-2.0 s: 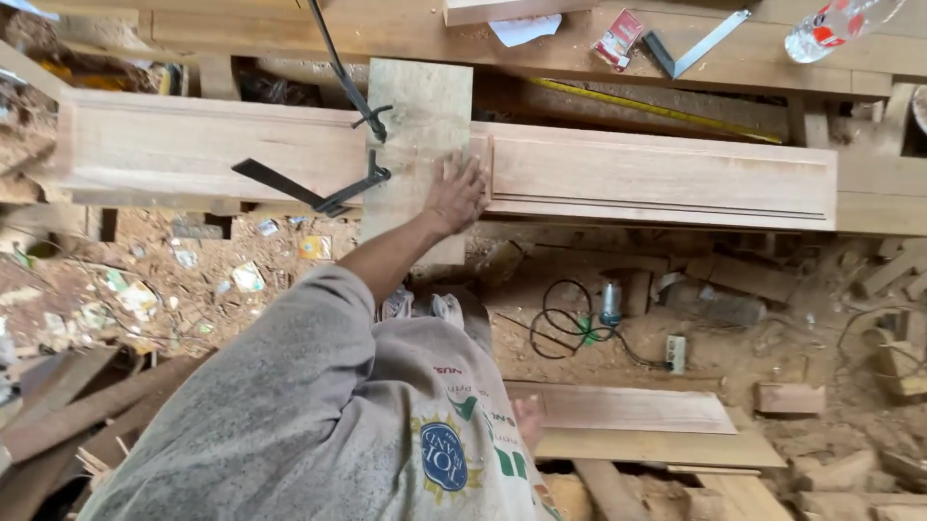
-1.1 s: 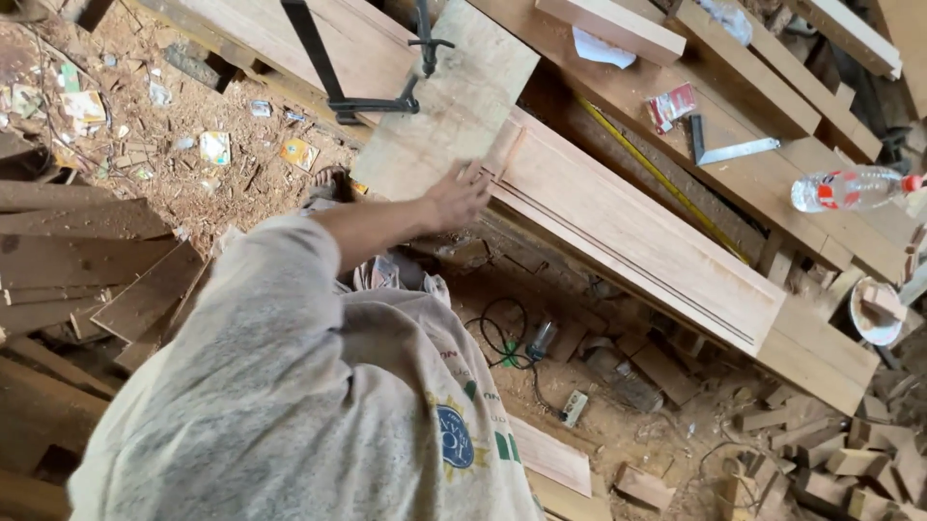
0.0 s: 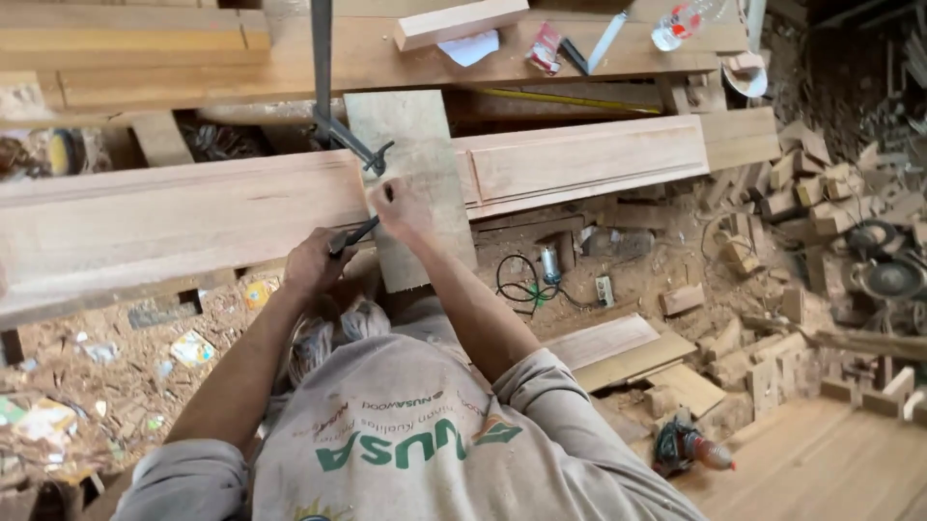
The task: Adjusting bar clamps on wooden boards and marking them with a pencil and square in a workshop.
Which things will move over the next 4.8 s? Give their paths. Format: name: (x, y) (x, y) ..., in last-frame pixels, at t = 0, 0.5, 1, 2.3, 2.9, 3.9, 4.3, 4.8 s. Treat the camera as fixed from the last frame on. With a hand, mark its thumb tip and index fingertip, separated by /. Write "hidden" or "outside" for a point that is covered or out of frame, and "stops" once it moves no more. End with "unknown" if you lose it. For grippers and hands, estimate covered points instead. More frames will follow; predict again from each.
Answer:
short black bar clamp: (352, 236) (325, 244) (315, 244) (358, 220) (375, 212) (388, 236) (366, 222) (428, 215)
left hand: (357, 247)/(343, 239) (351, 247)/(347, 228) (357, 242)/(364, 218) (352, 249)/(350, 228) (370, 237)/(362, 222) (380, 259)/(390, 229) (369, 242)/(365, 223) (376, 264)/(371, 258)
right hand: (377, 187)/(385, 201) (363, 179)/(380, 178) (375, 212)/(378, 214) (376, 202)/(391, 178) (358, 194)/(388, 160) (373, 199)/(392, 195) (385, 190)/(368, 179) (444, 212)/(434, 213)

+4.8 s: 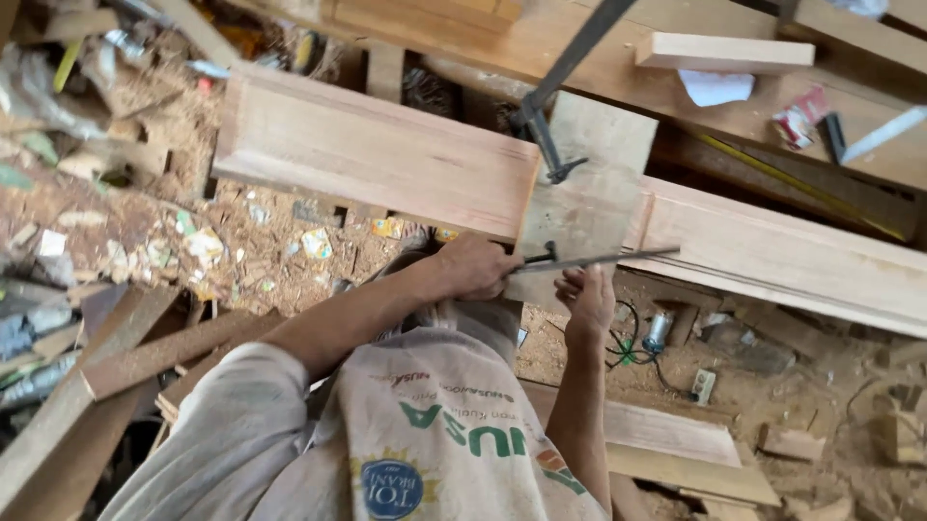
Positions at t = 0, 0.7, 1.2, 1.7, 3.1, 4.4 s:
short black bar clamp: (579, 262) (693, 239) (805, 30) (779, 13) stops
long black bar clamp: (565, 65) (565, 65) (565, 65) (565, 65) (567, 62) (535, 134)
short pale rectangular board: (582, 195) (582, 195) (582, 195) (582, 195) (582, 195) (565, 186)
left hand: (507, 283)/(505, 273) (658, 229)/(704, 207) (524, 144)/(516, 126) (554, 147)/(529, 130) (553, 114)/(541, 107) (531, 100)/(531, 96)
right hand: (597, 269)/(585, 262) (640, 328)/(646, 300) (779, 114)/(781, 112) (745, 140)/(746, 145) (541, 182)/(554, 160) (562, 210)/(578, 204)

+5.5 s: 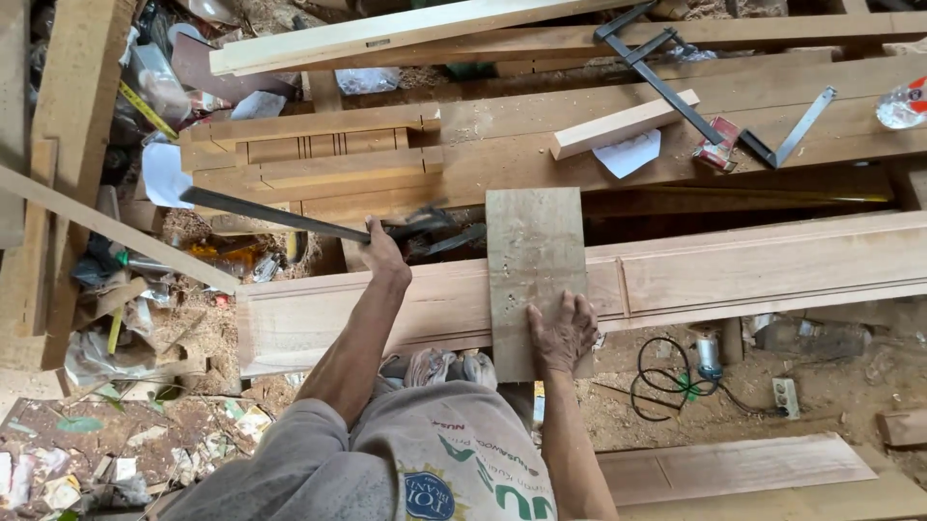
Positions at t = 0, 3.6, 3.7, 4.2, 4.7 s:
long black bar clamp: (326, 229) (401, 168) stops
short pale rectangular board: (537, 279) (535, 292) (531, 285) (538, 287) (650, 141)
left hand: (368, 217)/(373, 234) (482, 306)/(488, 296) (487, 295)/(476, 281) (485, 293)/(473, 262) (486, 300)/(470, 271)
right hand: (529, 308)/(566, 289) (559, 368)/(584, 353) (561, 358)/(581, 360) (588, 341)/(583, 359) (687, 203)/(670, 222)

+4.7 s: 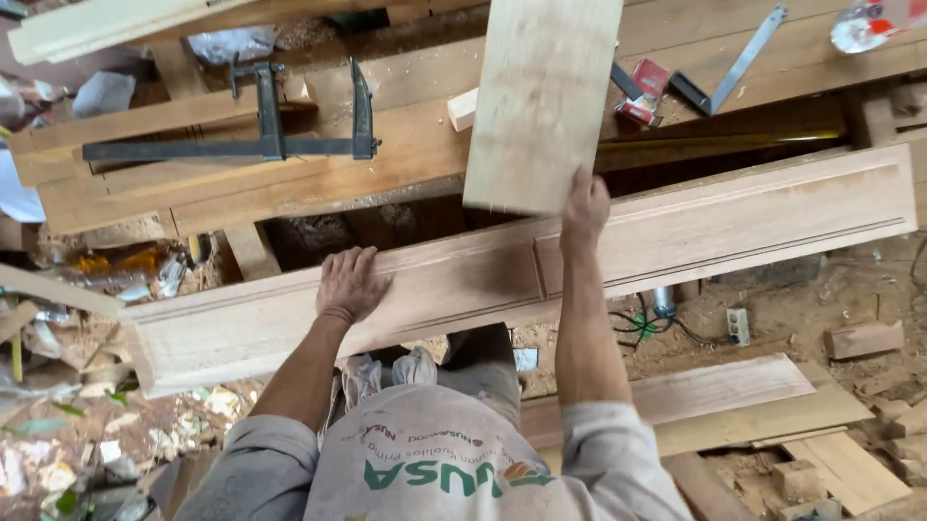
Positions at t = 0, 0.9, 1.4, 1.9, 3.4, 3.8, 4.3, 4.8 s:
short pale rectangular board: (542, 90) (502, 115) stops
long grooved wooden panel: (514, 271) (506, 270) (488, 281) (468, 309) (473, 311) (434, 319) (415, 312) (422, 312)
left hand: (391, 281)/(373, 249) (386, 279)/(369, 248) (397, 298)/(376, 263) (353, 345)/(338, 317) (319, 320)/(285, 334) (300, 324)/(267, 302) (133, 369)/(146, 376) (142, 355)/(145, 366)
right hand: (583, 166)/(570, 186) (582, 278)/(596, 277) (510, 302)/(513, 308) (520, 337)/(506, 330) (570, 337)/(559, 314) (555, 320)/(561, 333) (456, 260)/(482, 232) (464, 261)/(484, 236)

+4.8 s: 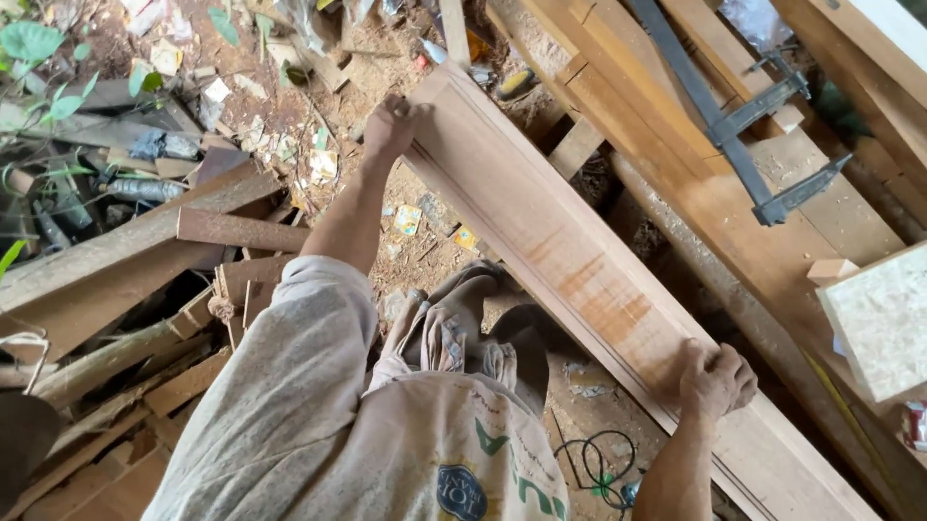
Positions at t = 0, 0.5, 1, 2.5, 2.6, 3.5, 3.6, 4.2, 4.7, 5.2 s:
long grooved wooden panel: (652, 344) (662, 343) (642, 332) (620, 336) stops
thin wooden strip: (455, 29) (455, 29) outside (524, 193) (524, 196) (538, 213) stops
left hand: (430, 106)/(412, 111) (421, 102)/(404, 103) (453, 21)/outside (536, 236)/(541, 192) (538, 234)/(541, 192) (464, 312)/(449, 311) (466, 337)/(460, 333) (492, 382)/(487, 376) (467, 362)/(461, 357) (492, 252)/(478, 234)
right hand: (698, 346)/(720, 345) (694, 348)/(727, 346) (705, 342)/(732, 347) (576, 291)/(605, 262) (580, 287)/(606, 262) (551, 296)/(560, 283) (554, 297)/(560, 282) (609, 347)/(598, 330) (662, 410)/(657, 389) (682, 316)/(695, 310)

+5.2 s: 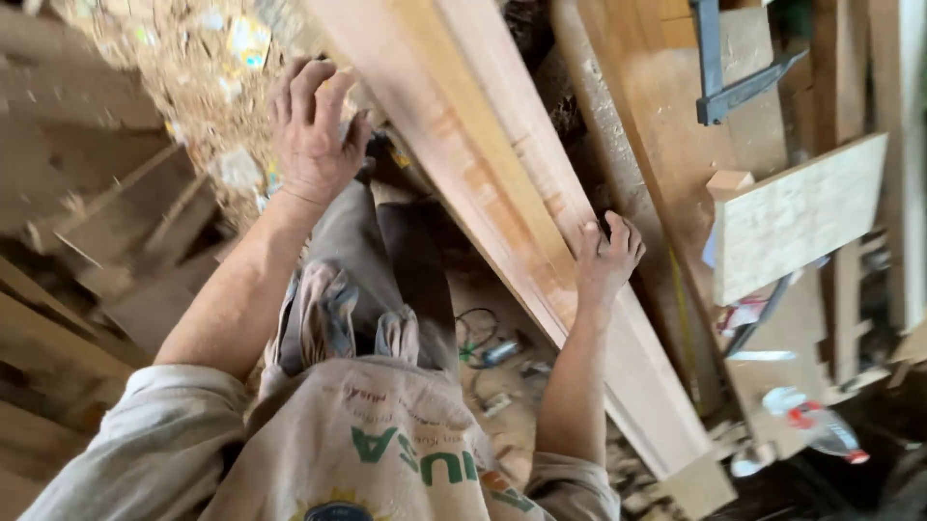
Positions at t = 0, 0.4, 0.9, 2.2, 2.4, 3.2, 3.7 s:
long grooved wooden panel: (529, 232) (558, 228) (557, 215) (555, 204) stops
thin wooden strip: (466, 101) (451, 31) (502, 27) (457, 8) (444, 14) (424, 8) (443, 56)
left hand: (372, 110)/(349, 74) (496, 71)/(478, 25) (496, 66)/(473, 23) (516, 46)/(495, 11) (516, 47)/(498, 6) (486, 80)/(468, 38) (464, 124)/(462, 61)
right hand: (592, 222)/(606, 216) (602, 227)/(613, 236) (606, 217)/(616, 230) (618, 217)/(619, 229) (614, 222)/(619, 234) (560, 234)/(578, 227) (542, 259)/(562, 244)

